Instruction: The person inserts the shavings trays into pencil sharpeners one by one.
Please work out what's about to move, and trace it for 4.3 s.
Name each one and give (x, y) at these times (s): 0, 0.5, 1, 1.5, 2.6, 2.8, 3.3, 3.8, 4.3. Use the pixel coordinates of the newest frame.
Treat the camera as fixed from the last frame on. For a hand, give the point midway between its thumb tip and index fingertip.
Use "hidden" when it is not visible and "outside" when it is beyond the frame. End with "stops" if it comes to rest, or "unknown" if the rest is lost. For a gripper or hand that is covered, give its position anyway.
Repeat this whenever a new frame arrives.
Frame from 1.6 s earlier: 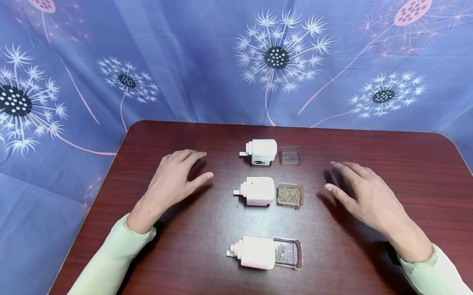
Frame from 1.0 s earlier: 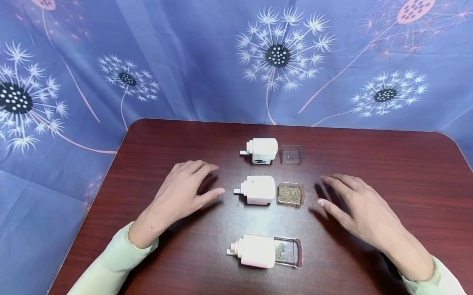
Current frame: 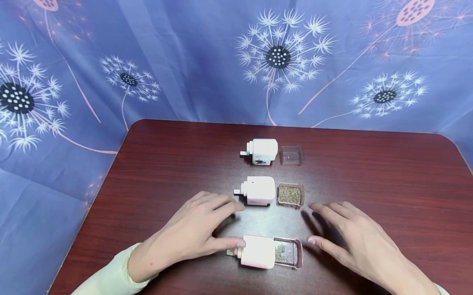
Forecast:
left hand: (246, 226) (258, 255) stops
right hand: (313, 223) (302, 249) (296, 254) (295, 255) (292, 254) (292, 254) (290, 254) (288, 255) (286, 255)

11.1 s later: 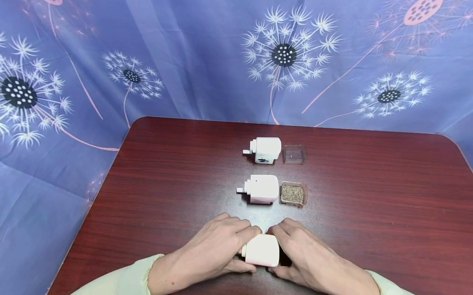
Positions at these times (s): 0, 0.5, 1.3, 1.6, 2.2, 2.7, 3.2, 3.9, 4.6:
left hand: (259, 256) (258, 254) (259, 254) (260, 253) (255, 231) (247, 205) (250, 189) (260, 187) (261, 187)
right hand: (274, 256) (275, 256) (275, 254) (276, 249) (283, 235) (292, 214) (298, 200) (300, 194) (302, 197)

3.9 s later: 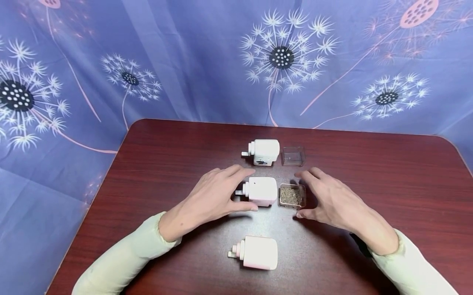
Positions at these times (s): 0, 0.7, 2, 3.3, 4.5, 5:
clear tray full of shavings: (293, 195) (292, 195) (287, 196) (282, 195) stops
right hand: (298, 196) (300, 199) (295, 199) (285, 198) (279, 197) (279, 198)

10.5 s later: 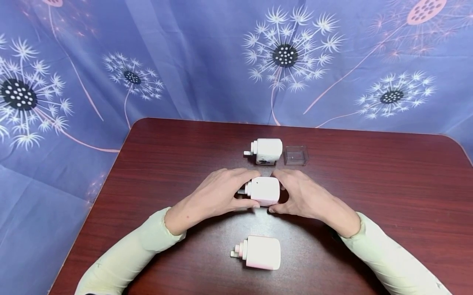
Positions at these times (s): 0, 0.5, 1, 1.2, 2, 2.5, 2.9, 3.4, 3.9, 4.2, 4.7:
left hand: (263, 191) (264, 189) (256, 176) (255, 174) (251, 160) (253, 151) (256, 149) (260, 146) stops
right hand: (272, 197) (277, 197) (288, 179) (294, 171) (305, 153) (308, 151) (307, 154) (307, 155) (306, 155) (305, 155) (302, 156)

